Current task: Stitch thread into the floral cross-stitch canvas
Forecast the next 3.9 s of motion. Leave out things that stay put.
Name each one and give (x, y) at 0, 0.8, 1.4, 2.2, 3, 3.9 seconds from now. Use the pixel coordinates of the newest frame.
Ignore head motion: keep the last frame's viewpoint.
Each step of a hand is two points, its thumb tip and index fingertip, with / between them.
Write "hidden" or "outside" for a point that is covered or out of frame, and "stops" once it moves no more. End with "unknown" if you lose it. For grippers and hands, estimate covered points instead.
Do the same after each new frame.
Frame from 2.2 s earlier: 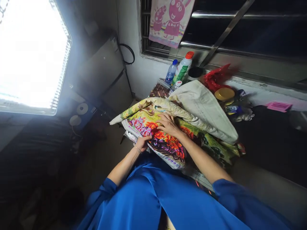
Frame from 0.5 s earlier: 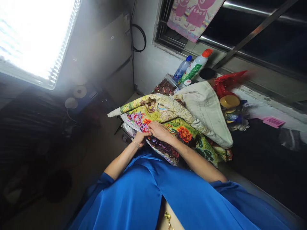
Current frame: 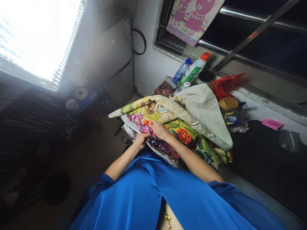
sewing needle with thread: (149, 124) (152, 128) (151, 132) (151, 134) (151, 133) (151, 130)
right hand: (149, 125)/(147, 128) (152, 127)/(151, 130) (154, 132)/(149, 133) (155, 134)/(151, 135) (154, 133)/(151, 134) (153, 131)/(150, 133)

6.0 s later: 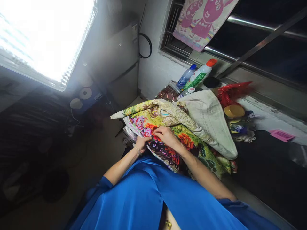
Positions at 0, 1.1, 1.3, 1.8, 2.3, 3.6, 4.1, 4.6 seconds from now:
sewing needle with thread: (153, 132) (152, 135) (152, 136) (152, 136) (152, 137) (149, 131) (145, 126) (149, 127)
left hand: (154, 137)/(148, 127) (154, 137)/(148, 128) (153, 136)/(148, 129) (152, 137)/(149, 136) (153, 136)/(150, 135) (154, 138)/(151, 131) (154, 139)/(149, 129) (154, 138)/(149, 129)
right hand: (155, 132)/(152, 134) (155, 136)/(153, 138) (155, 136)/(152, 138) (155, 136)/(150, 138) (155, 137)/(150, 137) (151, 135)/(148, 135) (147, 129)/(145, 130) (149, 128)/(146, 130)

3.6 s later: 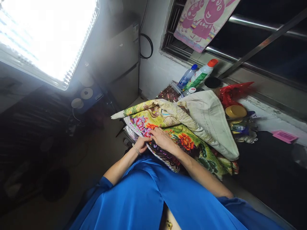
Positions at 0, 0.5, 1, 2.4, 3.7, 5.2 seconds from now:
sewing needle with thread: (149, 131) (146, 125) (149, 127) (153, 137) stops
right hand: (151, 135)/(148, 135) (147, 129)/(146, 130) (150, 128)/(147, 130) (155, 137)/(151, 140) stops

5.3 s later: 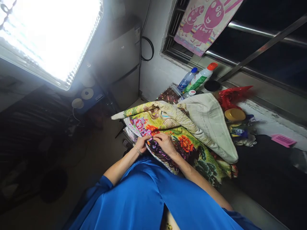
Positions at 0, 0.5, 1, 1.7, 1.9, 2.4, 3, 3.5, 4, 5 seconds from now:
sewing needle with thread: (153, 137) (152, 135) (153, 137) (155, 136) (156, 132) (153, 128) (154, 137) (153, 137) (153, 135) (149, 131)
right hand: (154, 137)/(151, 139) (154, 137)/(150, 137) (156, 138)/(151, 139) (158, 137)/(154, 138) (156, 133)/(154, 132) (155, 130)/(151, 129) (157, 139)/(152, 139) (156, 138)/(153, 139) (156, 136)/(152, 138) (150, 134)/(149, 135)

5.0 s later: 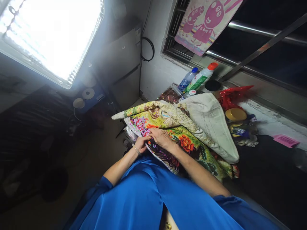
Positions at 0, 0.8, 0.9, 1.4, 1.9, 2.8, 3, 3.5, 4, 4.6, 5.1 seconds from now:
sewing needle with thread: (149, 131) (153, 129) (154, 128) (153, 137) stops
right hand: (150, 133)/(149, 135) (153, 128)/(151, 130) (153, 128)/(152, 129) (154, 136)/(152, 139) (154, 136)/(152, 139) (155, 135)/(155, 139) (154, 135)/(153, 139) stops

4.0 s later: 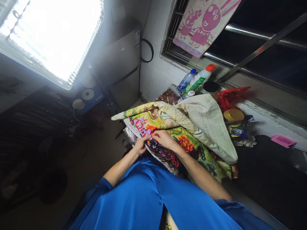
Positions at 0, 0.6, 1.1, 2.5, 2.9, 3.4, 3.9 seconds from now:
sewing needle with thread: (152, 135) (153, 136) (153, 136) (152, 132) (153, 131) (156, 130) (153, 136)
right hand: (153, 136)/(151, 139) (153, 137)/(152, 139) (153, 136)/(151, 139) (153, 132)/(151, 135) (152, 131)/(151, 132) (157, 130)/(155, 132) (154, 136)/(151, 138)

